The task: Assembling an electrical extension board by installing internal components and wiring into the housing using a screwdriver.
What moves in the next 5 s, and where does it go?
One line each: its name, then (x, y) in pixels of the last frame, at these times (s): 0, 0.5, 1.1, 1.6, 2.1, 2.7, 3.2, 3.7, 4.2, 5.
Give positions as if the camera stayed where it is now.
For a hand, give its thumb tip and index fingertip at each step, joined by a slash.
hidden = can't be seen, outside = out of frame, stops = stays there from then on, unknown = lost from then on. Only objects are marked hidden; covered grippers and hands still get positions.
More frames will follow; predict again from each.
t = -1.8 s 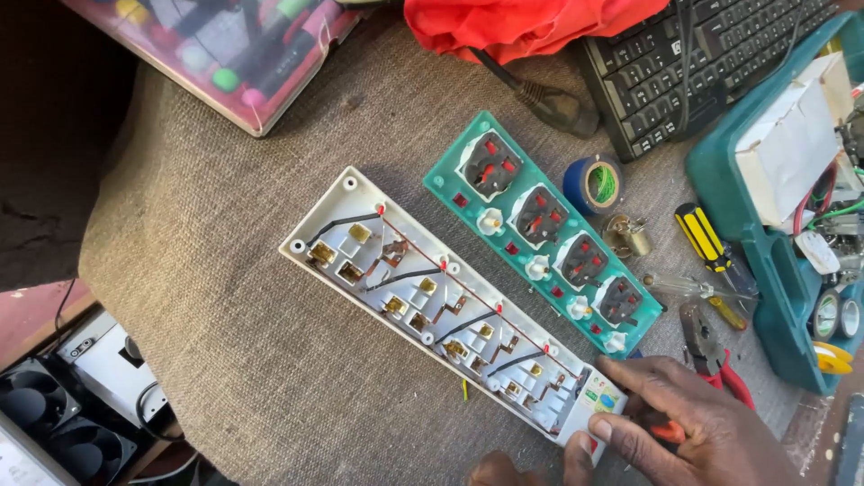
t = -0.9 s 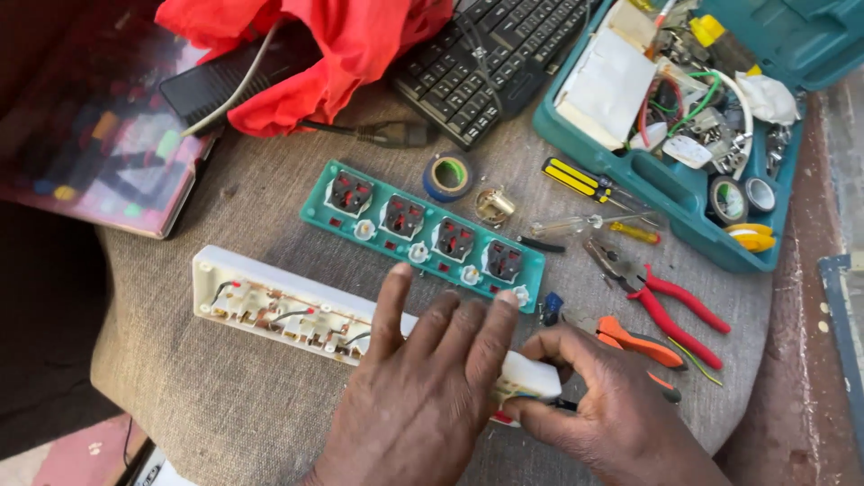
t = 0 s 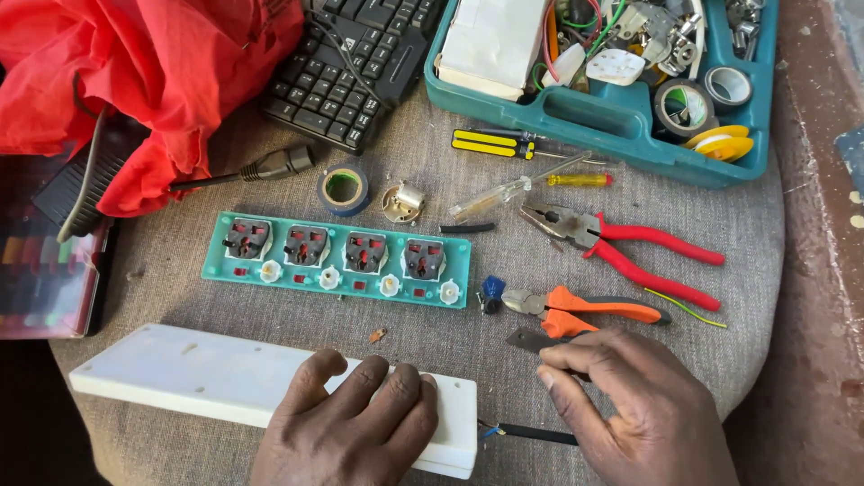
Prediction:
white extension board housing: (273, 394) (283, 395) (269, 399) (275, 398) (285, 390) (265, 346) (253, 340) (266, 334) (249, 335) (255, 350)
black power cable: (540, 435) (663, 456) (639, 461) (633, 476) outside outside (552, 453) (551, 473) (484, 458) (485, 460)
small metal screw: hidden hidden hidden hidden hidden hidden hidden (469, 321) (453, 433) (439, 431)
left hand: (412, 387)/(417, 389) (414, 414)/(423, 390) (409, 421)/(415, 389) (401, 456)/(419, 406) (410, 437)/(426, 479) (415, 421)/(429, 445) (405, 429)/(434, 432) (409, 434)/(438, 434) (408, 440)/(434, 427) (405, 447)/(436, 428)
right hand: (544, 377)/(546, 357) (453, 465)/(465, 436) (442, 469)/(450, 439) (430, 478)/(446, 449) outside/(432, 464) outside/(409, 467) (478, 311)/(480, 288) (477, 328)/(473, 316) (455, 445)/(457, 431) (446, 441)/(447, 433)

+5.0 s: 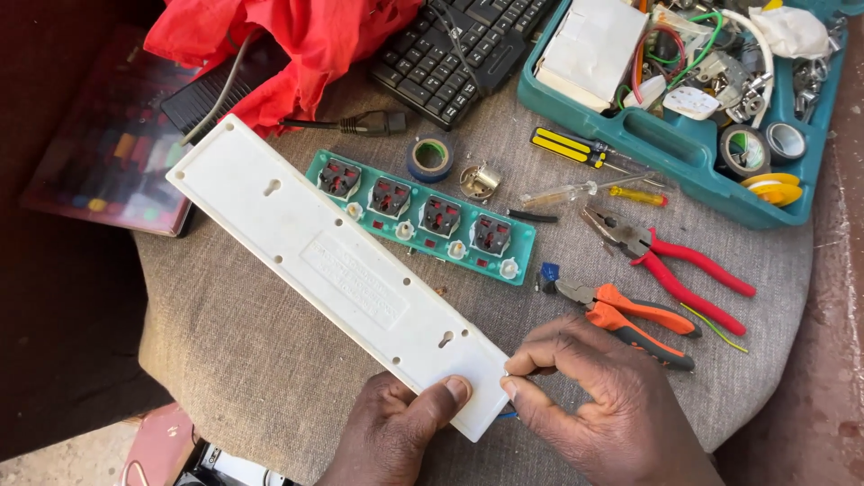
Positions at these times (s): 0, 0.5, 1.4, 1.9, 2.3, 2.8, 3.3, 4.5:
white extension board housing: (340, 277) (329, 270) (306, 264) (321, 271) (350, 288) (341, 276) (329, 273) (329, 267)
clear-handled screwdriver: (578, 192) (578, 192) (578, 192) (578, 192) (556, 201) outside (691, 427) (666, 455)
black power cable: (527, 417) (529, 416) (610, 446) (600, 455) (607, 473) (613, 457) (587, 440) (575, 436)
small metal screw: (506, 374) (510, 373) (492, 367) (478, 367) (475, 369) (485, 363) (493, 361) (494, 362)
left hand: (464, 387)/(488, 380) (468, 391)/(489, 386) (449, 390)/(455, 387) (438, 383)/(446, 373) (436, 383)/(450, 360) (446, 379)/(460, 368) (455, 379)/(469, 356) (454, 379)/(475, 381)
right hand: (512, 383)/(514, 377) (516, 388)/(517, 383) (651, 317)/(648, 299) (669, 236)/(651, 220) (574, 207)/(550, 181) (859, 344)/outside (704, 469)/(842, 404) outside/(759, 485)

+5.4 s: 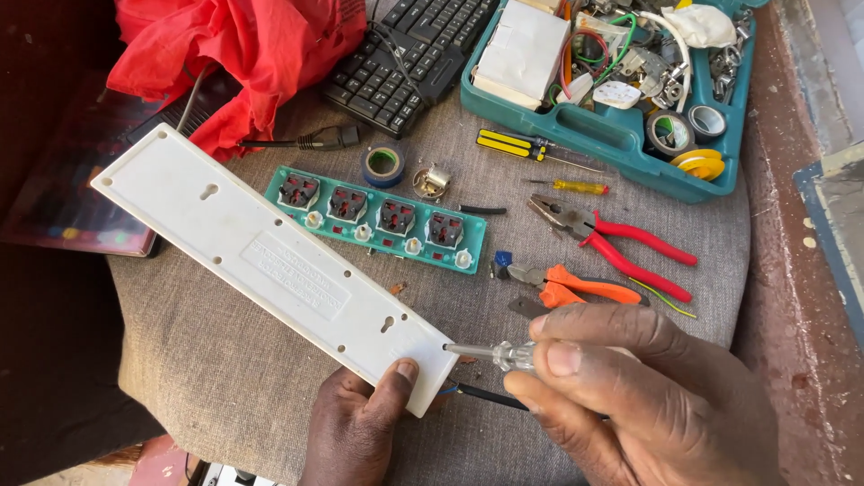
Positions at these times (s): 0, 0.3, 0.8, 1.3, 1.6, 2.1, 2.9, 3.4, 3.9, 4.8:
clear-handled screwdriver: (529, 358) (533, 378) (510, 366) (538, 378) (599, 399) (487, 348) (525, 361) (536, 342) (526, 344) (572, 336)
black power cable: (497, 398) (491, 395) (479, 392) (468, 389) (478, 392) (493, 396) (526, 397) (516, 394) (508, 396) (517, 400)
right hand: (520, 385)/(566, 344) (524, 412)/(571, 373) (513, 384)/(542, 339) (475, 414)/(550, 318) (481, 361)/(523, 340) (484, 406)/(514, 349) (516, 399)/(531, 330) (518, 360)/(539, 298) (514, 377)/(535, 286) (557, 312)/(592, 272)

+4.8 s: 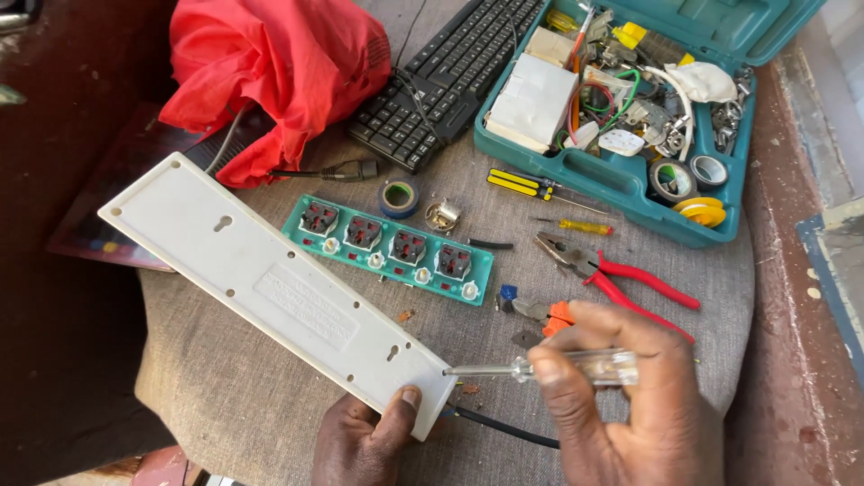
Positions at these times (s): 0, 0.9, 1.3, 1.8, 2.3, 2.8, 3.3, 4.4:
white extension board housing: (282, 294) (260, 310) (254, 310) (270, 308) (269, 312) (263, 317) (271, 320) (275, 321)
clear-handled screwdriver: (567, 369) (551, 291) (547, 302) (454, 410) (444, 409) (614, 448) (494, 357) (442, 426)
black power cable: (517, 431) (523, 436) (522, 429) (633, 461) (643, 479) (634, 457) (492, 414) (481, 416)
small metal screw: (445, 371) (427, 363) (430, 359) hidden hidden hidden (434, 357) (430, 358)
left hand: (408, 389)/(418, 396) (391, 386)/(412, 404) (392, 385)/(405, 365) (400, 387)/(420, 372) (393, 386)/(427, 374) (400, 388)/(425, 380) (388, 376)/(408, 358) (385, 376)/(410, 360)
right hand: (553, 345)/(587, 309) (431, 291)/(426, 289) (423, 282)/(425, 283) (425, 420)/(427, 420) (419, 408)/(434, 410) (406, 401)/(435, 404) (472, 383)/(450, 367) (448, 453)/(474, 415)

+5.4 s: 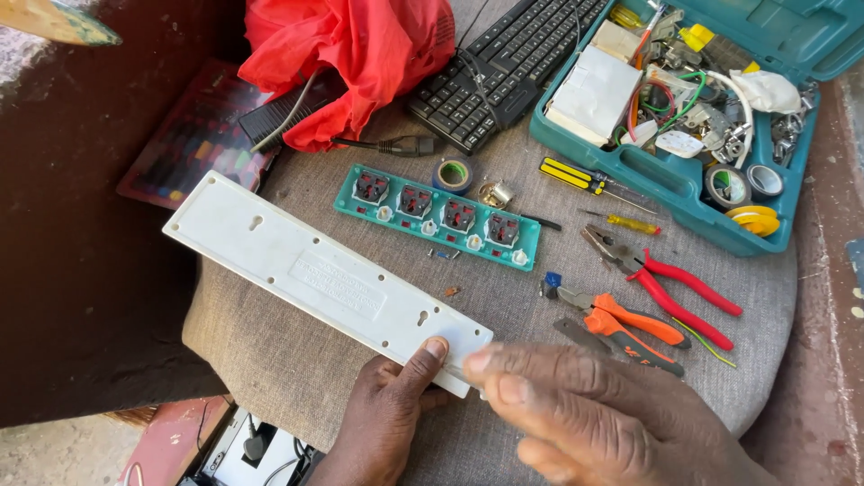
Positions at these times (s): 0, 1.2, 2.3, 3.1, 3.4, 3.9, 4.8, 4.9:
white extension board housing: (327, 282) (316, 278) (304, 275) (307, 278) (308, 278) (302, 279) stops
clear-handled screwdriver: (456, 369) (503, 381) (488, 392) (507, 373) (516, 386) (514, 374) (505, 385) (503, 381)
black power cable: hidden hidden (679, 448) (492, 362) (497, 366) hidden hidden hidden
left hand: (438, 343)/(456, 338) (433, 341)/(447, 334) (434, 338)/(442, 385) (435, 341)/(454, 338) stops
right hand: (500, 464)/(500, 380) (511, 438)/(512, 393) (449, 423)/(516, 401) (521, 415)/(524, 384) (516, 420)/(530, 407) (523, 404)/(545, 378) (518, 447)/(534, 392) (527, 449)/(528, 402)

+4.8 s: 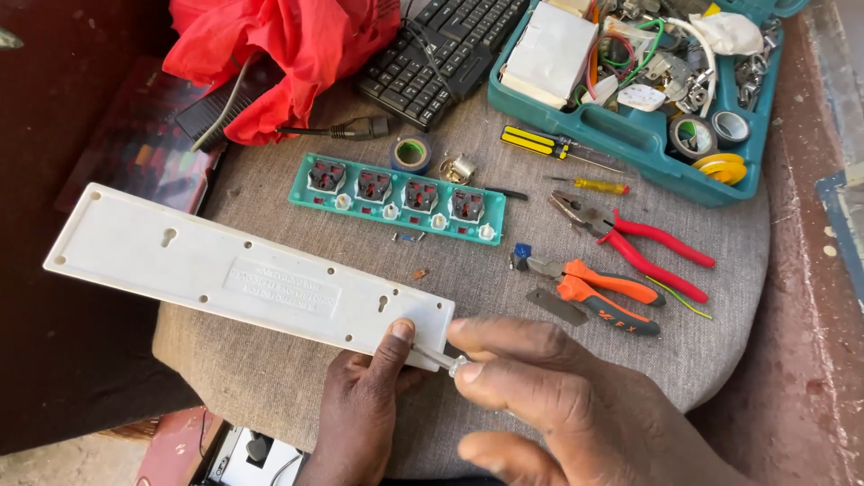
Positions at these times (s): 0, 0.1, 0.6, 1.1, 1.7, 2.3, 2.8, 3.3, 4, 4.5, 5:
white extension board housing: (257, 278) (258, 280) (258, 277) (251, 281) (243, 280) (259, 282) (279, 291) (358, 294) (347, 279) (348, 292) (348, 296)
clear-handled screwdriver: (459, 367) (454, 363) (499, 369) (460, 377) (465, 367) (536, 371) (607, 399) (532, 309) (513, 312) (529, 300) (508, 310)
black power cable: hidden hidden (473, 343) (460, 342) (475, 343) (490, 344) (645, 398) hidden hidden hidden hidden
left hand: (404, 326)/(424, 326) (404, 326)/(423, 328) (406, 329)/(424, 330) (403, 328)/(426, 335) (400, 327)/(421, 319) (398, 329)/(421, 326) (408, 336)/(435, 350) (443, 377)/(463, 356) (318, 325)/(261, 224) (317, 326)/(244, 224) (319, 333)/(257, 231)
right hand: (479, 428)/(484, 372) (485, 430)/(476, 384) (472, 405)/(522, 310) (481, 414)/(472, 396) (489, 424)/(487, 370) (565, 361)/(623, 305) (431, 383)/(429, 349) (500, 318)/(490, 305) (463, 341)/(470, 282) (494, 339)/(489, 256) (481, 341)/(478, 262)

